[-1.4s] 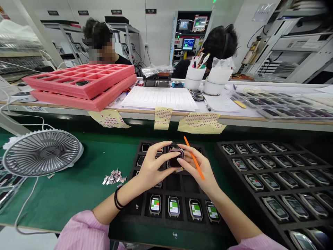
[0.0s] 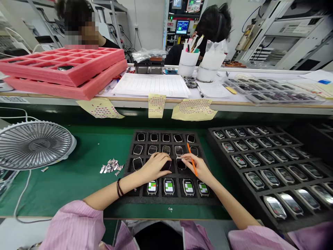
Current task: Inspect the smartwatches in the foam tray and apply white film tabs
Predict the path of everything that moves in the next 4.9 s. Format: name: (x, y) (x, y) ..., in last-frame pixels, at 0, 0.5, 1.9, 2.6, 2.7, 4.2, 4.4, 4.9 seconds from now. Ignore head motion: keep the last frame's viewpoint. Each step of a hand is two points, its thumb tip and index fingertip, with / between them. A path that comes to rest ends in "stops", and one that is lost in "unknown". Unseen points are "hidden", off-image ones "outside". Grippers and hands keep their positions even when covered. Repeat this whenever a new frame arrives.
orange plastic stick: (192, 159) (195, 163) (176, 182) (173, 177) (168, 182) (185, 129) stops
silver smartwatch: (152, 187) (152, 187) (152, 186) (154, 187) (153, 186) (160, 132) stops
silver smartwatch: (169, 186) (169, 186) (167, 186) (165, 184) (163, 185) (174, 132) stops
left hand: (171, 171)/(172, 162) (143, 165)/(145, 161) (152, 185)/(148, 185) (156, 198)/(159, 181) (155, 199)/(157, 181) (164, 133)/(162, 129) (164, 133)/(162, 129) (162, 131)/(162, 128)
right hand: (182, 160)/(180, 159) (186, 167)/(183, 165) (173, 185)/(167, 177) (164, 184)/(160, 175) (164, 184)/(160, 177) (176, 129)/(172, 128) (175, 133)/(171, 127) (175, 132)/(172, 128)

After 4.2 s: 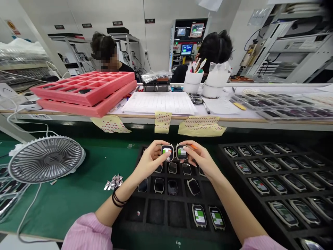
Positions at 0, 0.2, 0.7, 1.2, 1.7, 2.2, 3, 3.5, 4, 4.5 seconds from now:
left hand: (171, 152)/(168, 147) (171, 151)/(168, 147) (169, 149)/(169, 146) (168, 148)/(169, 144) (171, 154)/(167, 143) (167, 148)/(168, 145) (170, 152)/(167, 144) (168, 148)/(165, 149) (172, 156)/(164, 149) (167, 146)/(160, 150)
right hand: (184, 147)/(179, 146) (183, 151)/(178, 145) (183, 150)/(179, 145) (184, 150)/(180, 145) (180, 154)/(178, 143) (181, 152)/(180, 146) (179, 154)/(179, 145) (180, 150)/(180, 147) stops

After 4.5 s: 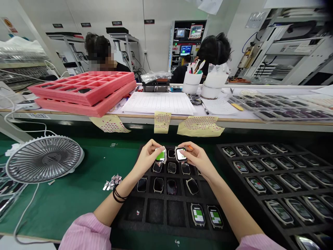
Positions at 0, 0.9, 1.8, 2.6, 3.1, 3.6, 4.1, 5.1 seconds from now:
orange plastic stick: (189, 149) (190, 148) (189, 146) (190, 146) (185, 150) (185, 151) (186, 158) (222, 166)
silver smartwatch: (161, 156) (164, 151) (162, 149) (161, 148) (168, 154) (171, 163) (173, 164) (169, 158)
silver smartwatch: (181, 154) (183, 153) (180, 148) (180, 146) (177, 153) (177, 162) (180, 162) (176, 157)
left hand: (167, 146)/(160, 150) (170, 150)/(164, 147) (167, 147)/(162, 145) (164, 144)/(160, 143) (171, 161)/(171, 146) (172, 167)/(177, 154) (176, 168)/(181, 155) (175, 166)/(173, 148)
right hand: (179, 150)/(178, 149) (179, 150)/(181, 148) (185, 146)/(179, 140) (182, 150)/(178, 138) (180, 151)/(173, 143) (175, 167)/(171, 150) (176, 168)/(171, 155) (224, 164)/(203, 165)

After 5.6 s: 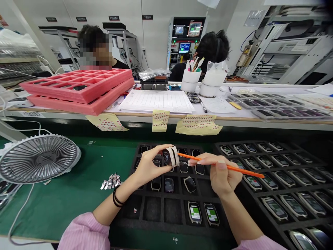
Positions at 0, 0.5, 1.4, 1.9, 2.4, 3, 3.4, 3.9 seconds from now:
orange plastic stick: (221, 165) (219, 167) (196, 151) (191, 151) (192, 152) (199, 149) (204, 149) (221, 178)
silver smartwatch: (169, 157) (170, 158) (171, 159) (174, 157) (173, 157) (167, 151) (165, 151) (135, 198)
silver smartwatch: (176, 156) (177, 158) (177, 156) (178, 151) (178, 151) (180, 154) (183, 153) (205, 182)
left hand: (171, 164)/(173, 148) (170, 164)/(173, 148) (172, 162)/(175, 150) (178, 164)/(177, 149) (178, 164)/(175, 148) (174, 160)/(165, 138) (173, 159)/(164, 139) (138, 203)/(142, 189)
right hand: (217, 163)/(200, 165) (216, 163)/(198, 166) (180, 159)/(192, 155) (177, 157)/(190, 156) (178, 157)/(190, 157) (184, 151)/(197, 154) (187, 150)/(201, 156) (206, 177)/(215, 184)

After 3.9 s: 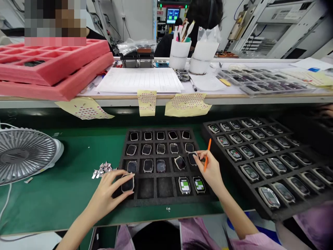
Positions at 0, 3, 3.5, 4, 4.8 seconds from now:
orange plastic stick: (207, 154) (207, 184) (220, 175) (201, 146) (184, 126)
silver smartwatch: (127, 183) (126, 191) stops
silver smartwatch: (184, 185) (189, 194) (192, 193) (189, 192) (165, 162)
silver smartwatch: (199, 184) (203, 199) (210, 183) (188, 152) (168, 131)
left hand: (130, 187)/(133, 174) (190, 193)/(182, 185) (191, 186)/(189, 181) (192, 181)/(193, 179) (170, 171)/(170, 150)
right hand: (194, 155)/(202, 160) (201, 184)/(194, 182) (209, 173)/(203, 167) (186, 153)/(184, 141) (172, 130)/(168, 124)

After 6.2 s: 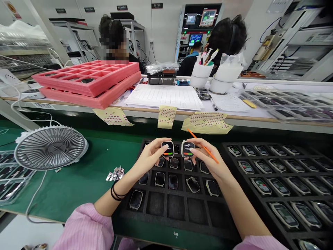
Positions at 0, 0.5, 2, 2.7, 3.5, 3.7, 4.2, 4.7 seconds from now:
orange plastic stick: (203, 146) (201, 145) (198, 147) (199, 147) (199, 147) (201, 145) (197, 147) (196, 147)
left hand: (169, 146)/(172, 140) (171, 150)/(172, 140) (173, 153)/(172, 140) (172, 148)/(171, 148) (170, 145)/(172, 142) (173, 151)/(173, 140) (171, 147)/(170, 142) (173, 151)/(171, 144)
right hand: (191, 149)/(187, 142) (189, 153)/(186, 141) (184, 154)/(181, 143) (185, 149)/(184, 145) (187, 146)/(184, 145) (189, 143)/(188, 144) (184, 155)/(182, 144) (186, 146)/(183, 145)

